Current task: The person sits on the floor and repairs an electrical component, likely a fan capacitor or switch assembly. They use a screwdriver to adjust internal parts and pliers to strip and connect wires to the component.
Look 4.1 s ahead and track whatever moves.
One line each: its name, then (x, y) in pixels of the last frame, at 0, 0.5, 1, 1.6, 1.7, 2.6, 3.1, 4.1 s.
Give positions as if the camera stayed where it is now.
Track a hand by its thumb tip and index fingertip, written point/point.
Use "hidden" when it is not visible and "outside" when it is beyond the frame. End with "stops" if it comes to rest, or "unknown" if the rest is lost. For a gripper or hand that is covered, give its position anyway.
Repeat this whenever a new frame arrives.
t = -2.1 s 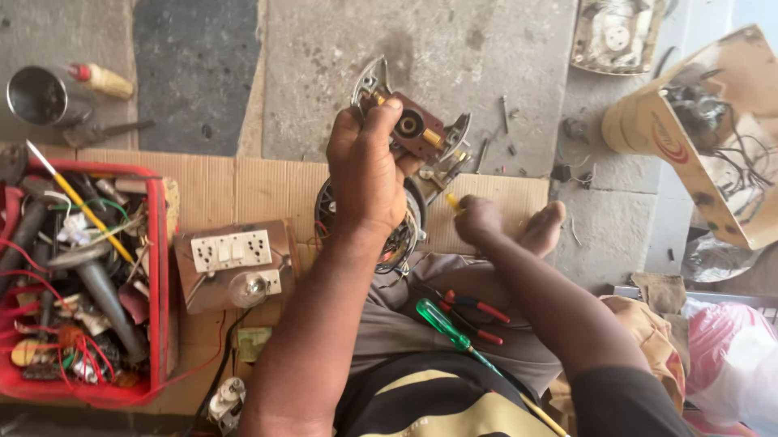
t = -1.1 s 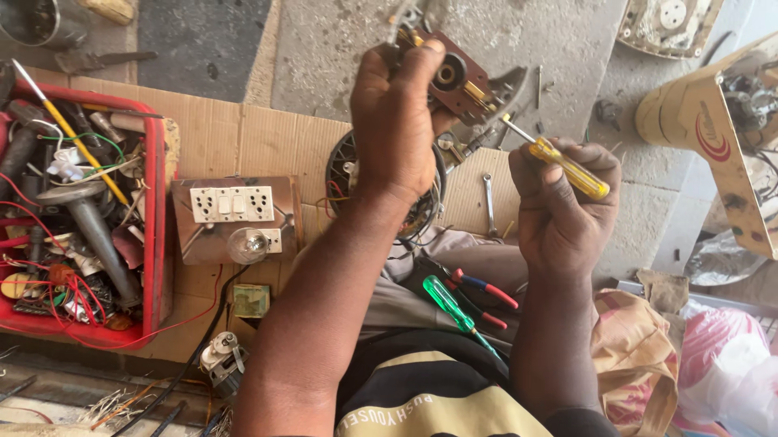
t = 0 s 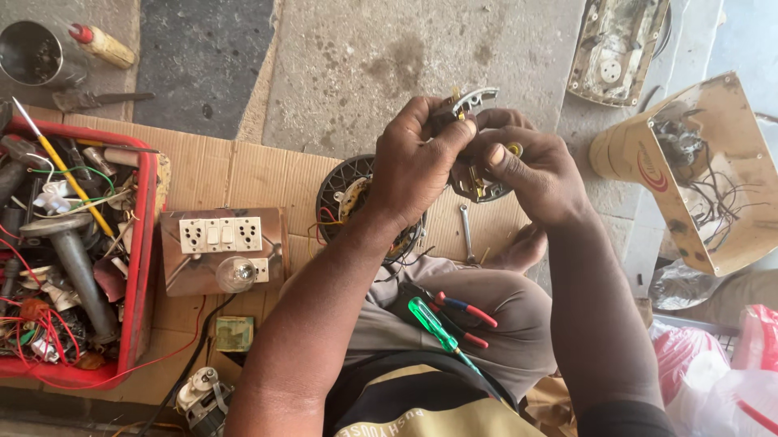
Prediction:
metal motor bracket with brown brush-holder plate: (472, 141) (479, 147) (497, 171) (465, 134) (464, 135) (515, 222) (502, 212) (489, 215)
small yellow-handled screwdriver: (513, 151) (502, 184) (507, 181) (505, 208) (503, 208) (524, 189) (543, 206) (583, 244)
left hand: (464, 122)/(462, 113) (472, 119)/(465, 108) (529, 178)/(512, 139) (452, 112)/(443, 108) (452, 110)/(444, 106) (502, 211)/(518, 213) (493, 200)/(509, 195) (484, 207)/(494, 205)
right hand: (486, 154)/(468, 151) (507, 152)/(478, 148) (503, 163)/(476, 149) (495, 190)/(492, 168) (491, 190)/(490, 167) (538, 159)/(507, 159) (511, 150)/(487, 160) (636, 220)/(593, 227)

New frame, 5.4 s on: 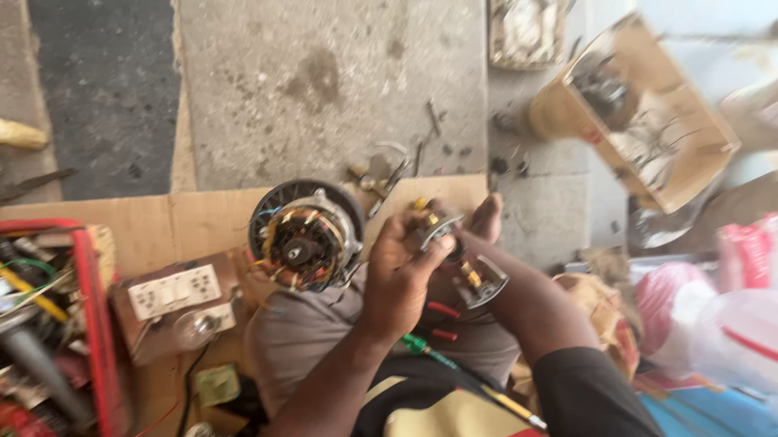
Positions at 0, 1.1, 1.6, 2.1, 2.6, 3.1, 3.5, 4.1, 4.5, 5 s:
metal motor bracket with brown brush-holder plate: (462, 260) (387, 360) (388, 311) (442, 254) (467, 270) (438, 305) (402, 331) (403, 333) (407, 333) (402, 323)
left hand: (442, 241)/(434, 219) (385, 345)/(382, 318) (387, 296)/(389, 273) (442, 240)/(437, 229) (467, 255)/(465, 243) (435, 285)/(439, 265) (395, 315)/(396, 286) (393, 319)/(394, 292) (399, 322)/(395, 293) (393, 314)/(394, 291)
right hand: (387, 209)/(389, 209) (468, 172)/(466, 162) (551, 158)/(553, 152) (515, 165)/(519, 162) (527, 191)/(530, 190) (564, 217)/(558, 209) (487, 298)/(479, 287) (425, 309)/(437, 273) (418, 312)/(440, 274) (411, 309)/(415, 296)

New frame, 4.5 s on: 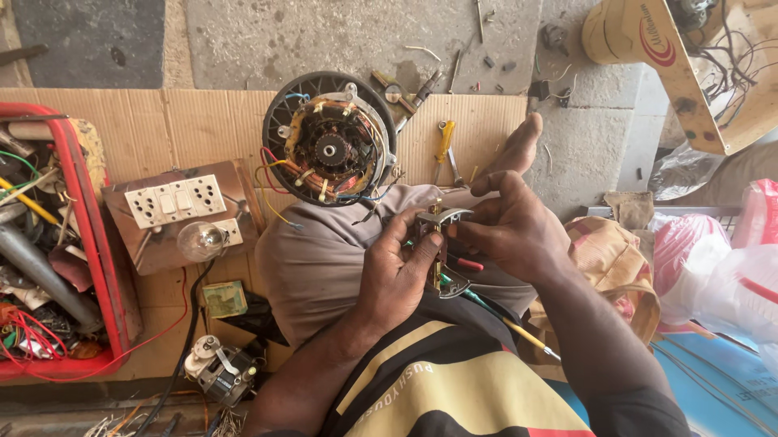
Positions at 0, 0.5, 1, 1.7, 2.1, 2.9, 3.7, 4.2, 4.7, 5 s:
metal motor bracket with brown brush-holder plate: (444, 251) (437, 242) (431, 243) (439, 245) (441, 246) (427, 245) (467, 185) (507, 140) (506, 121) (516, 129)
left hand: (438, 239)/(434, 212) (431, 232)/(431, 211) (426, 233)/(425, 211) (430, 232)/(430, 208) (433, 233)/(434, 211) (415, 227)/(414, 205) (453, 166)/(451, 142) (506, 117)/(502, 112) (500, 103)/(492, 96) (499, 111)/(497, 93)
right hand: (457, 231)/(479, 196) (447, 230)/(450, 218) (441, 229)/(443, 218) (448, 231)/(450, 218) (449, 233)/(449, 220) (443, 233)/(444, 218) (491, 161)/(498, 154) (603, 114)/(600, 107) (547, 101)/(545, 94) (544, 124)/(540, 121)

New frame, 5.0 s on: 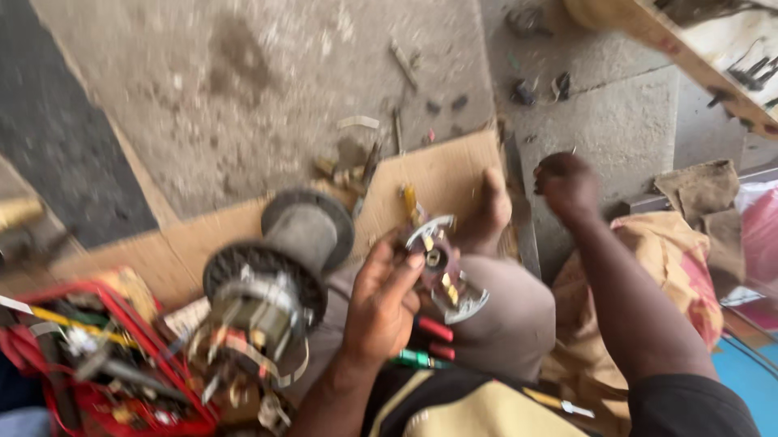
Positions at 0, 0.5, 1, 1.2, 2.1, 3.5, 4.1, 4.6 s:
metal motor bracket with brown brush-holder plate: (442, 266) (421, 330) (404, 354) (405, 351) (390, 302) (385, 325) (379, 354) (380, 351)
left hand: (415, 257)/(419, 219) (401, 349)/(400, 285) (394, 366)/(389, 304) (392, 365)/(385, 302) (395, 327)/(371, 279) (397, 339)/(377, 303) (400, 382)/(380, 326) (399, 364)/(345, 326)
right hand: (533, 163)/(529, 157) (455, 366)/(441, 360) (416, 389)/(393, 384) (414, 383)/(392, 379) (399, 332)/(403, 320) (410, 355)/(406, 338) (516, 357)/(507, 341) (418, 389)/(433, 371)

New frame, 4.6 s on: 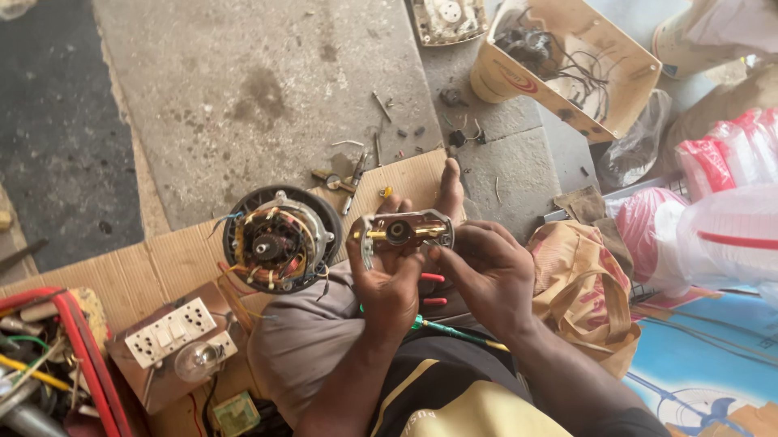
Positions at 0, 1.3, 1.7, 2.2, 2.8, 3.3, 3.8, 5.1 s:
metal motor bracket with brown brush-holder plate: (405, 232) (425, 288) (426, 288) (430, 288) (427, 288) (425, 285) (422, 290) (382, 288)
left hand: (418, 252)/(375, 213) (423, 285)/(415, 248) (418, 286)/(415, 246) (421, 288)/(417, 246) (415, 288)/(415, 247) (414, 283)/(415, 247) (409, 287)/(414, 250) (363, 291)/(362, 250)
right hand: (440, 256)/(450, 238) (469, 261)/(456, 251) (453, 269)/(441, 259) (441, 274)/(439, 265) (435, 273)/(426, 260) (430, 271)/(424, 258) (426, 276)/(422, 262) (448, 254)/(427, 242)

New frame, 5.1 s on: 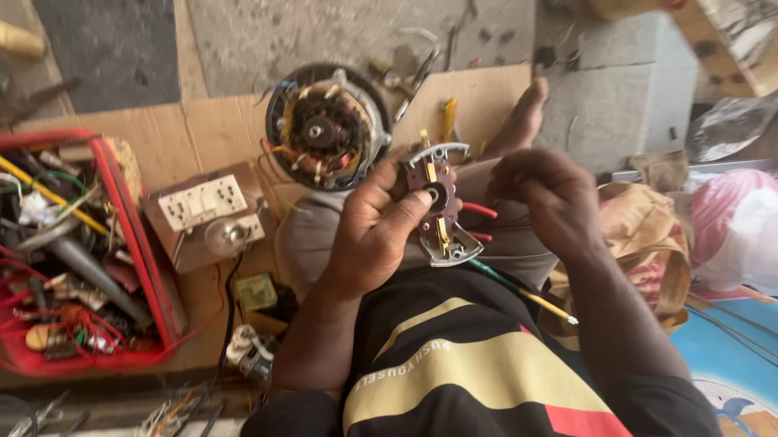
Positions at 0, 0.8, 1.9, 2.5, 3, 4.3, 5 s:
metal motor bracket with brown brush-holder plate: (440, 204) (446, 199) (560, 204) (559, 201) (559, 198) (545, 180) (504, 167)
small yellow-handled screwdriver: (449, 121) (450, 99) (681, 185) (680, 184) (670, 182) (648, 174) (632, 165)
left hand: (419, 203)/(427, 158) (448, 202)/(435, 153) (568, 202)/(562, 192) (573, 193)/(562, 185) (570, 192)/(559, 183) (553, 176)/(547, 168) (517, 165)/(513, 154)
right hand: (512, 186)/(493, 167) (443, 106)/(462, 78) (646, 205)/(727, 175) (644, 196)/(721, 170) (650, 194)/(690, 169) (627, 169)/(671, 140) (592, 147)/(636, 122)

